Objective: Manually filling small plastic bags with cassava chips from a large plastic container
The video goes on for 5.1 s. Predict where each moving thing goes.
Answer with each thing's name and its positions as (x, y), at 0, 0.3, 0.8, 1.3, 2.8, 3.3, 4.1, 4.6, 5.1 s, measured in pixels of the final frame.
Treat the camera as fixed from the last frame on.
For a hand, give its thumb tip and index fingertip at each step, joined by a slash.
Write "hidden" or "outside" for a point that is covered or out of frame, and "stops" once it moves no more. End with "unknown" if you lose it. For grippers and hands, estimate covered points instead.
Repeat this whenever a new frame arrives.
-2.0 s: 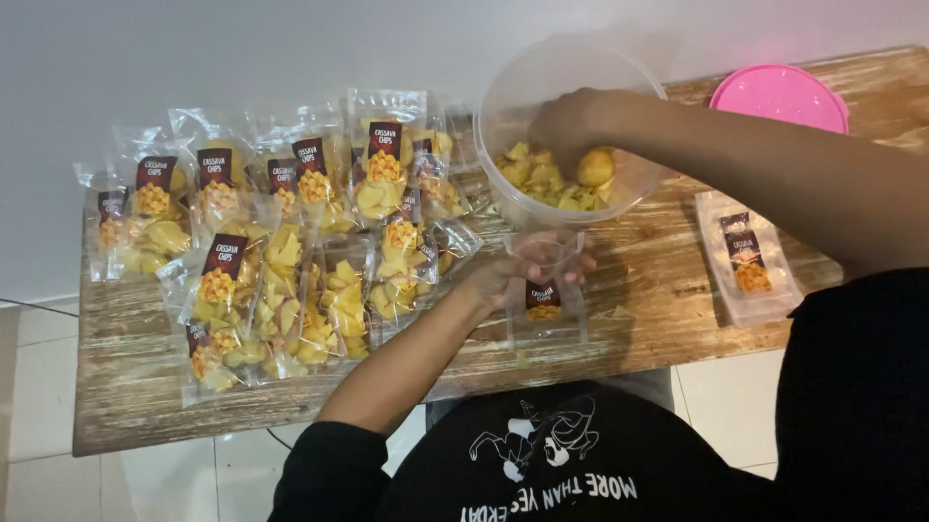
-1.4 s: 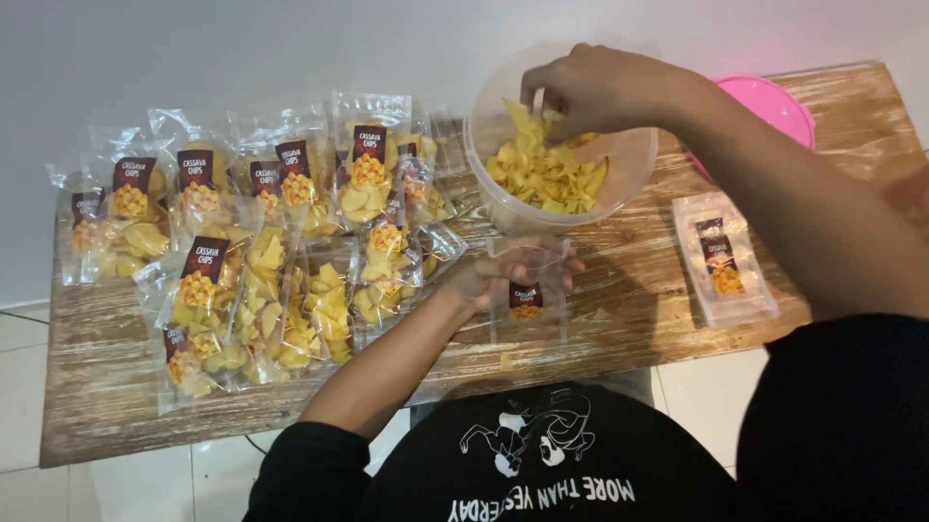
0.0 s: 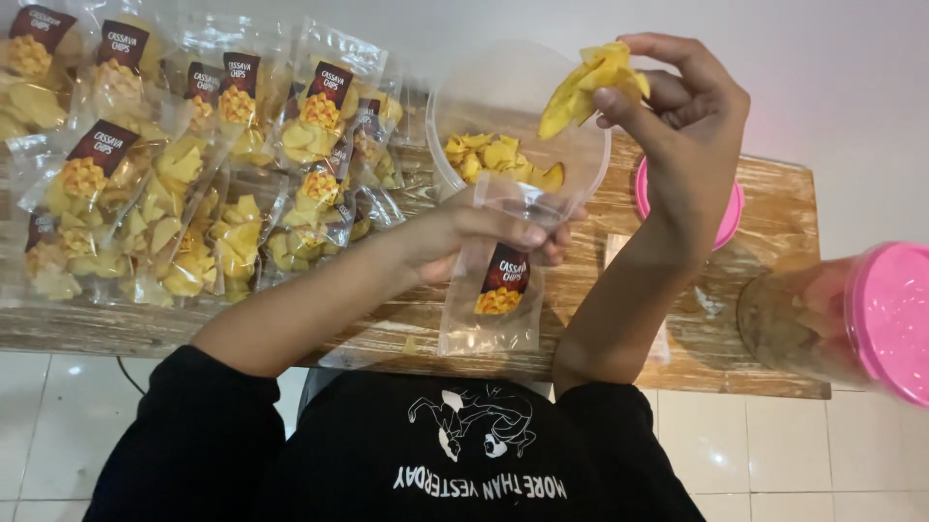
clear cassava chips bag being filled: (498, 270) (499, 247) (510, 239) (517, 200) (470, 290) (467, 273) (485, 275) (547, 265) (546, 222)
handful of yellow cassava chips: (589, 87) (592, 98) (574, 128) (565, 115) hidden hidden hidden hidden hidden
handful of yellow cassava chips: hidden hidden hidden hidden hidden hidden (536, 150) (610, 74) (618, 98)
left hand: (542, 240)/(565, 229) (550, 221)/(573, 190) (564, 214)/(576, 190) (579, 159)/(591, 143) (472, 294)/(539, 291) (465, 265)/(508, 266) (503, 257)/(548, 261) (554, 194)/(637, 210) (571, 136)/(633, 173)
right hand: (594, 91)/(622, 47) (594, 105)/(626, 53) (590, 131)/(590, 89) (601, 113)/(581, 97) (496, 171)/(475, 116) (503, 201)/(478, 156) (546, 175)/(536, 146) (618, 94)/(605, 55) (639, 106)/(611, 74)

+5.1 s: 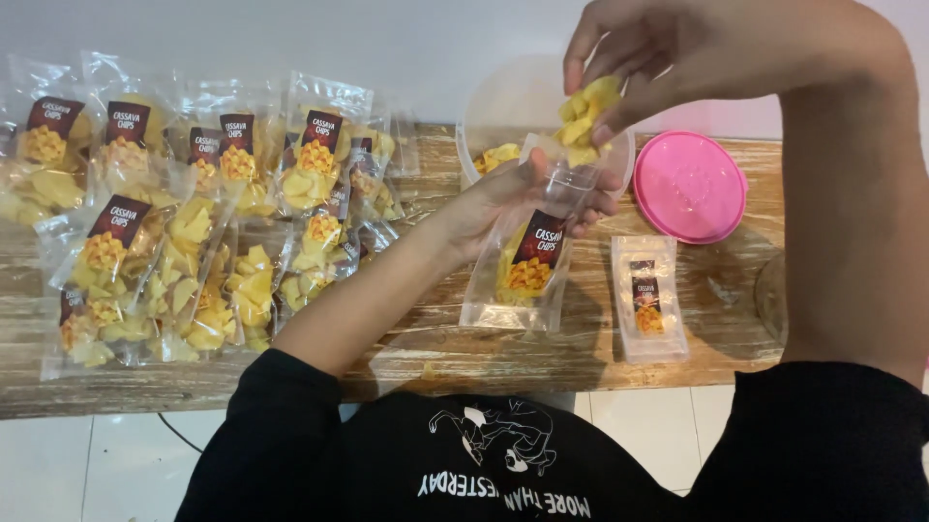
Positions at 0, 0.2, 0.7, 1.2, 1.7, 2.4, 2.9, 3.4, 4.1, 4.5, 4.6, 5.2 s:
clear cassava chips bag being filled: (533, 244) (533, 234) (539, 191) (529, 266) (533, 378) (508, 299) (507, 278) (503, 278) (504, 286) stops
handful of yellow cassava chips: (586, 119) (583, 122) (574, 120) (531, 241) hidden hidden hidden hidden hidden hidden hidden hidden
handful of yellow cassava chips: hidden hidden hidden hidden hidden hidden (510, 167) (550, 125) (588, 165) (555, 234) (537, 245) (513, 256)
left hand: (543, 164)/(613, 185) (546, 144)/(611, 174) (552, 105)/(625, 140) (506, 212)/(579, 245) (505, 405)/(582, 403) (494, 266)/(555, 285) (487, 260)/(561, 276) (474, 249)/(556, 275) (485, 264)/(560, 276) (495, 274)/(560, 277) (493, 273)/(560, 276) (489, 267)/(558, 263)
right hand: (608, 124)/(577, 97) (599, 131)/(575, 111) (608, 64)/(565, 63) (596, 142)/(563, 160) (542, 201)/(514, 140) (527, 244)/(503, 208) (520, 194)/(506, 178) (546, 162)/(530, 137) (571, 215)/(565, 189) (564, 258)/(588, 255) (551, 265)/(573, 257) (522, 251)/(555, 276)

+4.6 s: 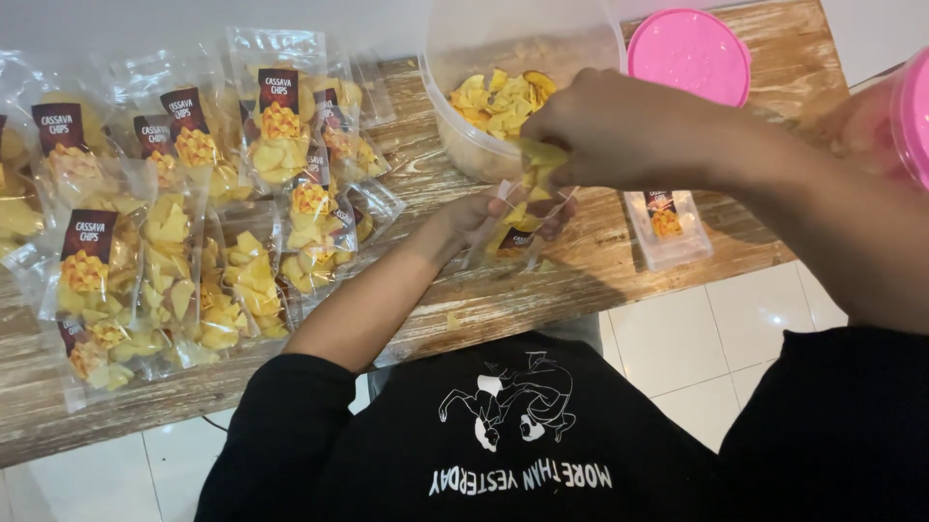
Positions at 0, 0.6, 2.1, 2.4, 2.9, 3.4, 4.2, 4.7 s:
clear cassava chips bag being filled: (517, 229) (513, 224) (511, 229) (512, 231) (500, 278) (506, 274) (510, 277) (506, 284)
handful of yellow cassava chips: (541, 165) (518, 183) (527, 205) hidden hidden hidden hidden hidden
left hand: (499, 208)/(568, 196) (494, 202)/(564, 183) (491, 192)/(551, 178) (488, 187)/(549, 166) (472, 192)/(532, 166) (506, 190)/(504, 183) (517, 220)/(508, 203) (517, 205)/(514, 200)
right hand: (560, 183)/(584, 170) (527, 175)/(567, 195) (547, 190)/(536, 181) (541, 224)/(541, 183) (520, 243)/(519, 207) (524, 209)/(539, 184) (520, 219)/(536, 225) (514, 218)/(531, 229)

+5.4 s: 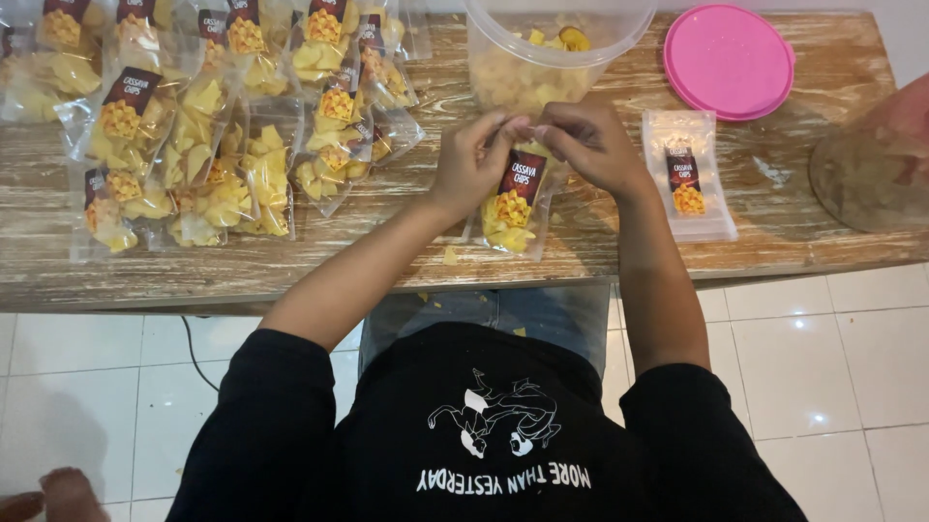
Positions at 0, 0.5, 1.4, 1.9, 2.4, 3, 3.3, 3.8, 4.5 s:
clear cassava chips bag being filled: (515, 188) (509, 188) (443, 149) (359, 37) (344, 34) (335, 29) stops
left hand: (518, 123)/(530, 126) (524, 130)/(526, 130) (442, 43)/(401, 8) (369, 61)/(330, 21) (369, 61)/outside (609, 178)/(634, 137) (685, 194)/(687, 141) (675, 185)/(675, 140) (667, 191)/(668, 144)
right hand: (533, 128)/(545, 151) (526, 131)/(543, 153) (505, 103)/(512, 128) outside (356, 8)/outside (640, 164)/(636, 143) (719, 168)/(751, 142) (699, 178)/(723, 159) (689, 183)/(715, 163)

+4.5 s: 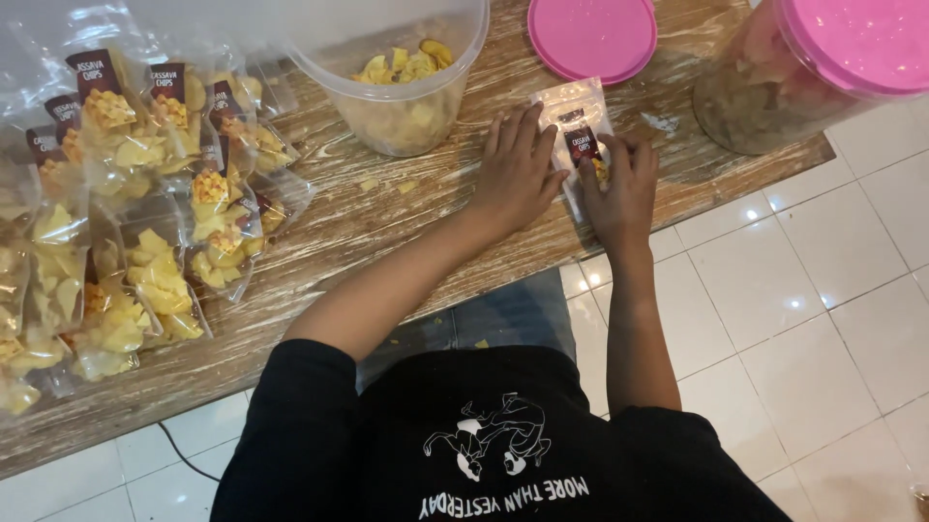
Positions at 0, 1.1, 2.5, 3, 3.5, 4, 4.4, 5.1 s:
empty clear cassava chips bag: (581, 145) (594, 150) (607, 168) (573, 157) (443, 226) (412, 219) (423, 215) (411, 201)
left hand: (566, 174)/(552, 130) (567, 178)/(560, 115) (575, 160)/(593, 121) (549, 145)/(525, 168) (436, 185)/(458, 212) (449, 216)/(448, 238) (443, 199)/(442, 221) (453, 175)/(453, 202)
right hand: (583, 161)/(599, 136) (600, 167)/(619, 138) (625, 154)/(640, 152) (613, 161)/(619, 164) (455, 308)/(442, 220) (450, 237)/(458, 205) (445, 222)/(454, 184) (455, 193)/(466, 160)

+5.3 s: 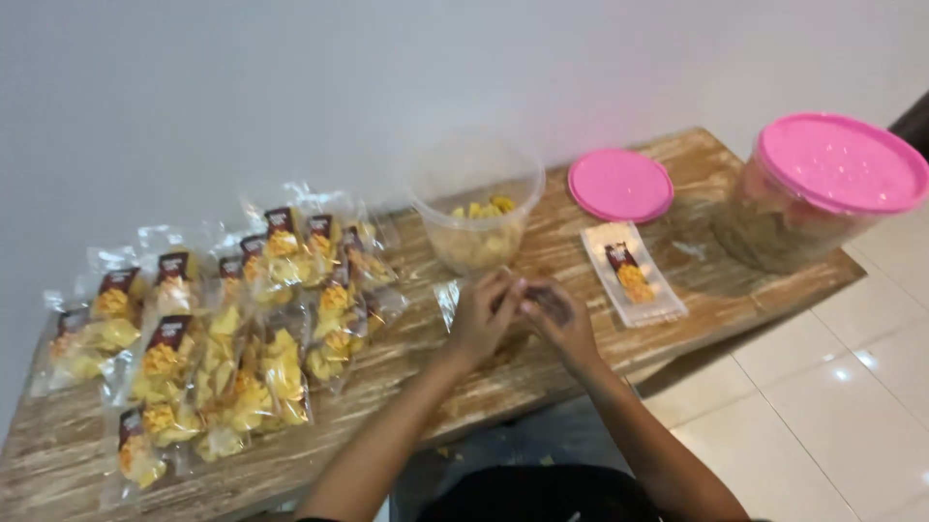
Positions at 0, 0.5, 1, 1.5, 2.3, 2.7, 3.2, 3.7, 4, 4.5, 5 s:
left hand: (524, 283)/(521, 304) (525, 290)/(524, 305) (519, 298)/(524, 305) (516, 294)/(520, 308) (523, 299)/(526, 306) stops
right hand: (522, 306)/(525, 282) (519, 315)/(521, 291) (523, 317)/(515, 297) (526, 316)/(521, 300) (527, 313)/(518, 295) (530, 320)/(520, 303) stops

